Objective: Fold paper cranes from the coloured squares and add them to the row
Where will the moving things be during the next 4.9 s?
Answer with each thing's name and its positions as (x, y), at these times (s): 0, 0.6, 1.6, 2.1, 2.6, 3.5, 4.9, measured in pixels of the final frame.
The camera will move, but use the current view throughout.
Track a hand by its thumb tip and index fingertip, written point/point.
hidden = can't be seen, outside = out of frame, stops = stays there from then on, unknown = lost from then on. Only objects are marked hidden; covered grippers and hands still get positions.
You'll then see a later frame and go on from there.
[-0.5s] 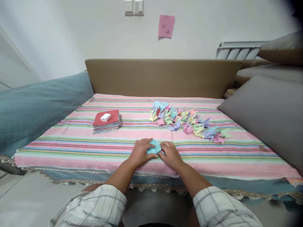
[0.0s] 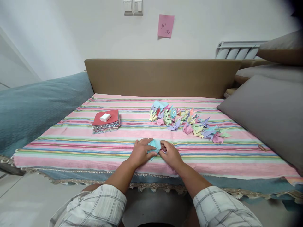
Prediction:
left hand: (157, 154)/(157, 150) (155, 154)/(150, 151) (158, 157)/(157, 151) (158, 157)/(154, 139) (158, 157)/(154, 137) (150, 144)/(149, 142) (151, 155)/(150, 152)
right hand: (160, 151)/(158, 145) (160, 148)/(157, 144) (162, 144)/(161, 148) (160, 151)/(156, 148) (161, 152)/(158, 150) (160, 147)/(160, 145) (159, 147)/(159, 145)

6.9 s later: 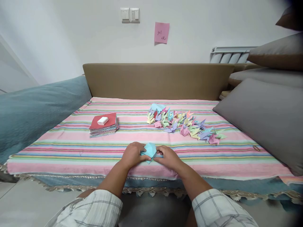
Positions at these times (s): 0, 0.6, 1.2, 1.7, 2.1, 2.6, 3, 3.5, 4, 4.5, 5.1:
left hand: (151, 160)/(148, 153) (153, 158)/(151, 151) (153, 157)/(152, 145) (155, 156)/(154, 147) (155, 156)/(154, 149) (154, 155)/(153, 155) (153, 154)/(152, 155) (145, 150)/(146, 148) (143, 151)/(144, 150) (140, 151)/(148, 151) (144, 158)/(149, 155)
right hand: (155, 159)/(154, 153) (157, 156)/(154, 154) (158, 153)/(156, 152) (159, 148)/(158, 148) (158, 148)/(156, 147) (159, 149)/(157, 147) (160, 150)/(154, 147) (157, 150)/(153, 148) stops

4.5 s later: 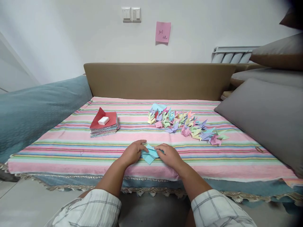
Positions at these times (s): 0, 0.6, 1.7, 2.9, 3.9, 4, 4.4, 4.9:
left hand: (140, 151)/(149, 151) (145, 158)/(150, 155) (146, 155)/(143, 157) (145, 156)/(144, 148) (146, 155)/(150, 149) (146, 155)/(150, 150) stops
right hand: (158, 150)/(153, 149) (158, 149)/(152, 148) (154, 155)/(155, 158) (155, 157)/(155, 158) (154, 157)/(151, 151) stops

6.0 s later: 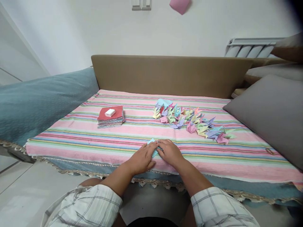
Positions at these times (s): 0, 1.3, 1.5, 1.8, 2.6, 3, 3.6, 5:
left hand: (153, 161)/(159, 145) (154, 168)/(160, 147) stops
right hand: (158, 149)/(155, 144) (162, 149)/(161, 149) (163, 148)/(163, 149) (165, 148)/(166, 147) (164, 145)/(161, 146) (165, 146)/(161, 147) (166, 148)/(161, 146) (166, 143)/(169, 149)

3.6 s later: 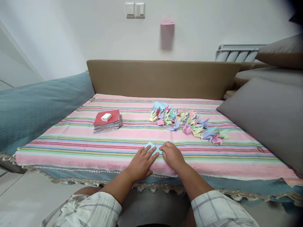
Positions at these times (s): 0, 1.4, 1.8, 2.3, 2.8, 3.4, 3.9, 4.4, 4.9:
right hand: (164, 151)/(158, 149) (163, 146)/(167, 151) (164, 147)/(167, 152) (169, 146)/(166, 145) (168, 158)/(164, 151) (159, 163)/(154, 150) (158, 165)/(158, 148) unknown

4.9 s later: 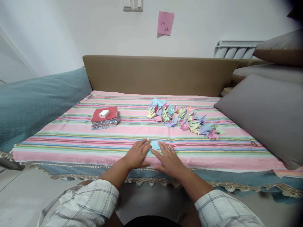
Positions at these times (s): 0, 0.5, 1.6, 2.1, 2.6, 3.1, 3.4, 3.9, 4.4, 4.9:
left hand: (150, 165)/(152, 148) (149, 165)/(154, 151) (142, 163)/(150, 150) (135, 161)/(141, 148) (150, 153)/(152, 142) (152, 160)/(151, 141) (146, 162)/(148, 144) (150, 161)/(153, 145) (147, 144)/(151, 141) (148, 142)/(148, 135)
right hand: (155, 167)/(152, 150) (161, 161)/(158, 149) unknown

